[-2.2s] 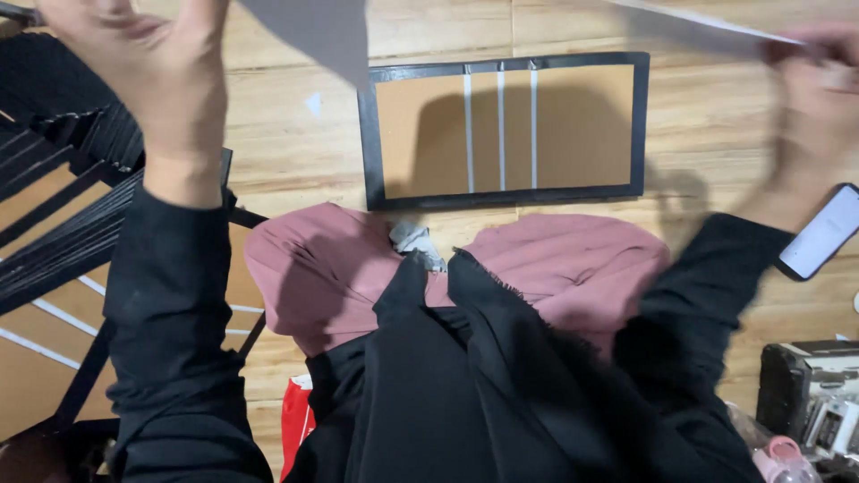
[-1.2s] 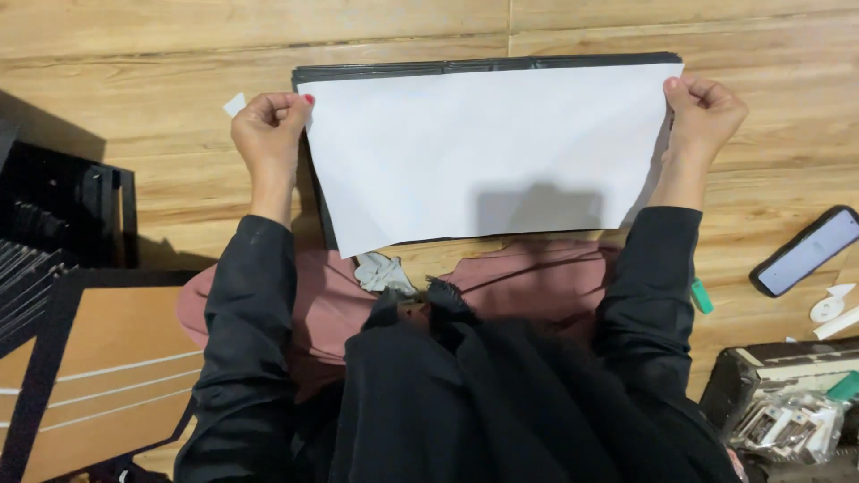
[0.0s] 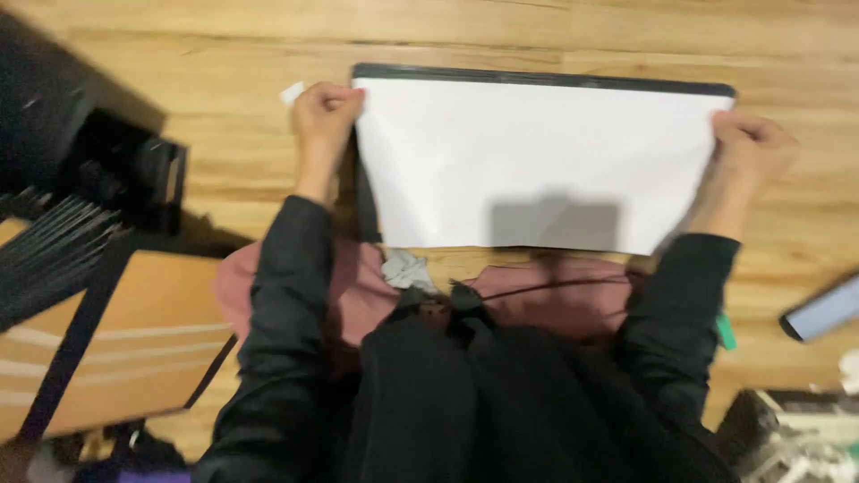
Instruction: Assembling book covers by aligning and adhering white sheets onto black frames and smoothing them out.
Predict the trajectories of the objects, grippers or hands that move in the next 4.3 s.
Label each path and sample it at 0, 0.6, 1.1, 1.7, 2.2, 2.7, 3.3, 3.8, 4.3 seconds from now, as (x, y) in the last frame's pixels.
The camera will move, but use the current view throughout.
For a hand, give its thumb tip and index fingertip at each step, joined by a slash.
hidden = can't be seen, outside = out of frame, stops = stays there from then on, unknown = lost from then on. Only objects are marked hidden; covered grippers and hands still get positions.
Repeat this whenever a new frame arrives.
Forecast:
crumpled grey cloth: (407, 271) (407, 271) (407, 271) (407, 271) (407, 271) (407, 271) (407, 271) (407, 271) (435, 221)
left hand: (360, 96)/(353, 99) (358, 93)/(349, 99) (358, 95)/(340, 110) (547, 165)/(526, 107) (396, 166)/(365, 132) (520, 172)/(525, 126) (397, 136)/(344, 102) (435, 189)/(420, 148) (499, 265)/(519, 239)
right hand: (713, 116)/(725, 118) (710, 106)/(717, 111) (708, 110)/(723, 119) (532, 103)/(576, 83) (651, 163)/(711, 159) (527, 134)/(557, 95) (690, 140)/(767, 143) (616, 194)/(667, 191) (425, 282)/(429, 284)

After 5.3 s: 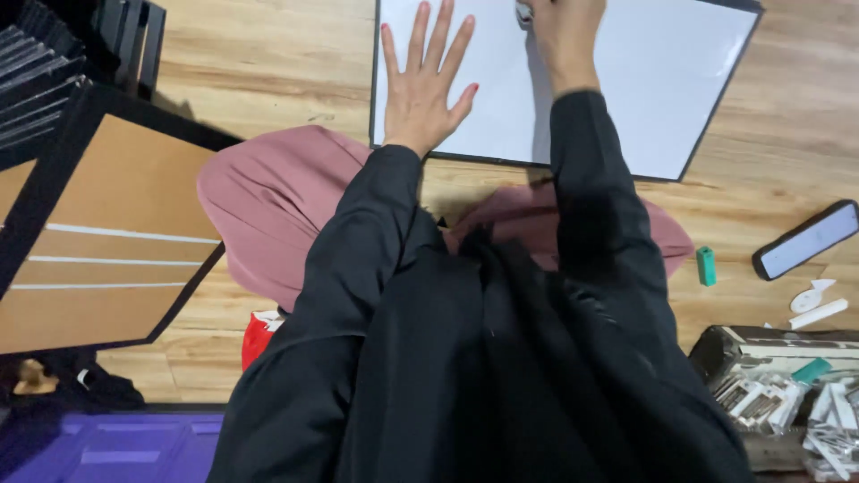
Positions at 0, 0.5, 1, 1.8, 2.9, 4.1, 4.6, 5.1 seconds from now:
crumpled grey cloth: (526, 13) hidden hidden (646, 47) (830, 57) (762, 163) (624, 197) (630, 201)
left hand: (477, 76)/(473, 14) (479, 80)/(475, 18) (476, 83)/(475, 18) (477, 84)/(479, 16) (598, 105)/(626, 45) (585, 105)/(606, 38) (487, 80)/(492, 23) (464, 92)/(458, 18)

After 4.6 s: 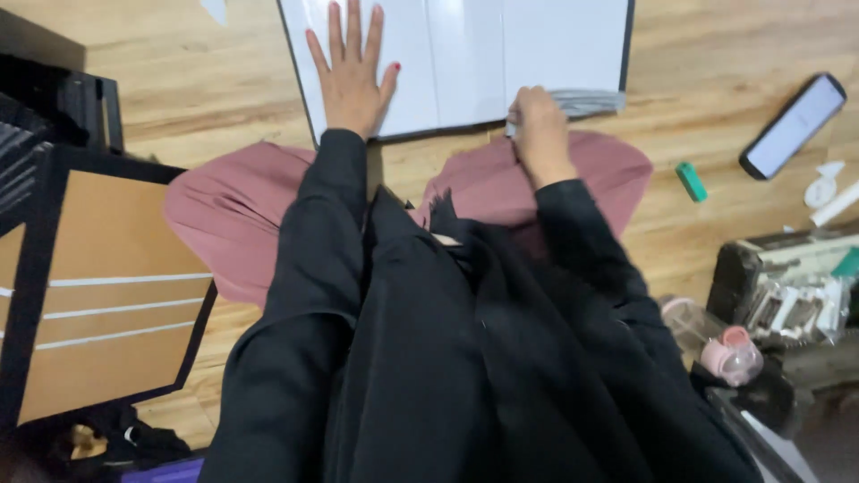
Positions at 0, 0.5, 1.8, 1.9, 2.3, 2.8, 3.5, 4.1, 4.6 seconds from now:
crumpled grey cloth: (521, 118) (470, 87) (309, 131) (287, 118) (277, 109) (285, 66) outside (287, 61) (314, 134)
left hand: (398, 67)/(381, 15) (382, 83)/(352, 20) (272, 53)/(279, 27) (264, 54)/(276, 27) (260, 29)/(263, 59) outside/(271, 40) (293, 70)/(269, 41) (259, 38)/(270, 42) (282, 46)/(278, 47)
right hand: (532, 122)/(525, 117) (484, 79)/(472, 81) (315, 142)/(312, 145) (291, 138)/(294, 143) (286, 106)/(285, 106) (306, 66)/(303, 65) outside (306, 59)/(305, 55) (323, 109)/(330, 116)

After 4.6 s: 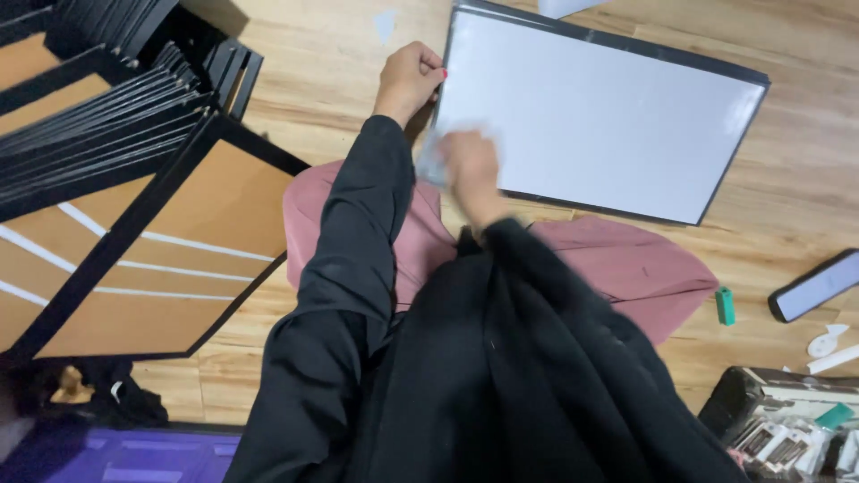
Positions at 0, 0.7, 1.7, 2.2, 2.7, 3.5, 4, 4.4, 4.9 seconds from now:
crumpled grey cloth: (438, 156) (578, 89) (598, 77) (634, 93) (634, 98) (470, 211) (492, 220) stops
black-edged brown cover board: (181, 252) (181, 252) (181, 252) (181, 252) (181, 252) (181, 252) (181, 252) (181, 252) (153, 299)
left hand: (441, 70)/(438, 69) (541, 123)/(556, 77) (550, 126)/(563, 71) (592, 142)/(597, 90) (593, 139)/(595, 88) (498, 56)/(492, 28) outside (83, 329)/outside (95, 343)/(68, 372)
right hand: (451, 135)/(454, 143) (575, 93)/(579, 103) (627, 67)/(633, 72) (658, 90)/(662, 98) (660, 90)/(670, 100) (465, 226)/(459, 226) (532, 261)/(521, 238) (368, 145)/(355, 130) (240, 230)/(248, 220)

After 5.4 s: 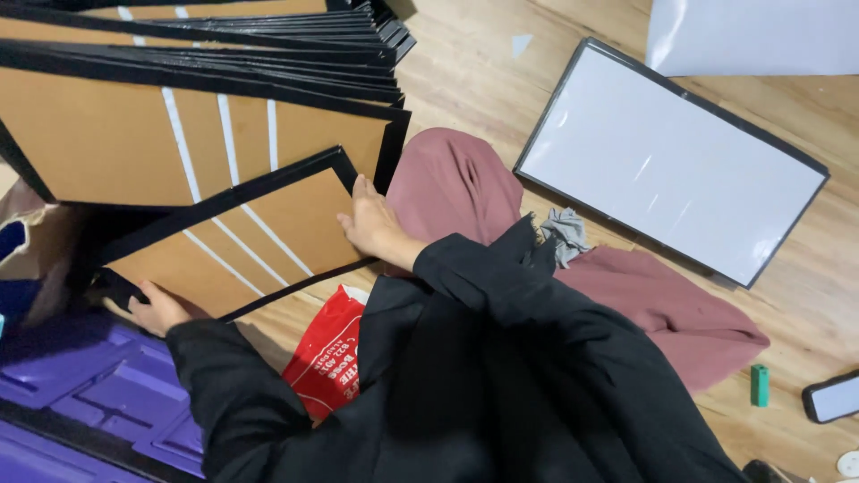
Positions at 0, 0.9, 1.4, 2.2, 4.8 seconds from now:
black-edged brown cover board: (239, 241) (259, 219) stops
black-edged brown cover board: (195, 137) (537, 62) (679, 162) (665, 162) (699, 99)
left hand: (138, 283)/(131, 291) outside (563, 93)/(558, 84) (609, 60)/(538, 62) outside
right hand: (340, 216)/(361, 176) (819, 67)/(850, 58) (809, 209)/(816, 195) (827, 163)/(799, 204) unknown

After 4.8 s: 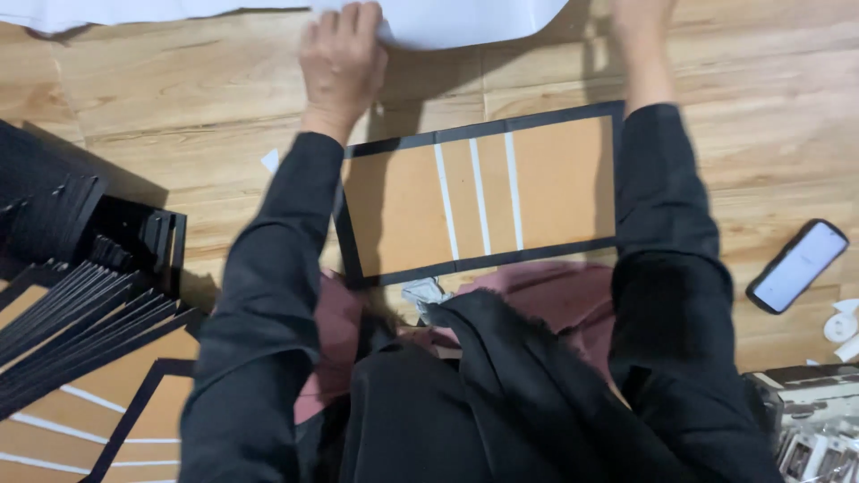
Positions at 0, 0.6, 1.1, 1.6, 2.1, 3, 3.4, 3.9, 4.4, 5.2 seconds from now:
white glossy sheet: (450, 19) (612, 87) (500, 199) (486, 198) (480, 192) (481, 184) (487, 185) (488, 184) (480, 183) (491, 182)

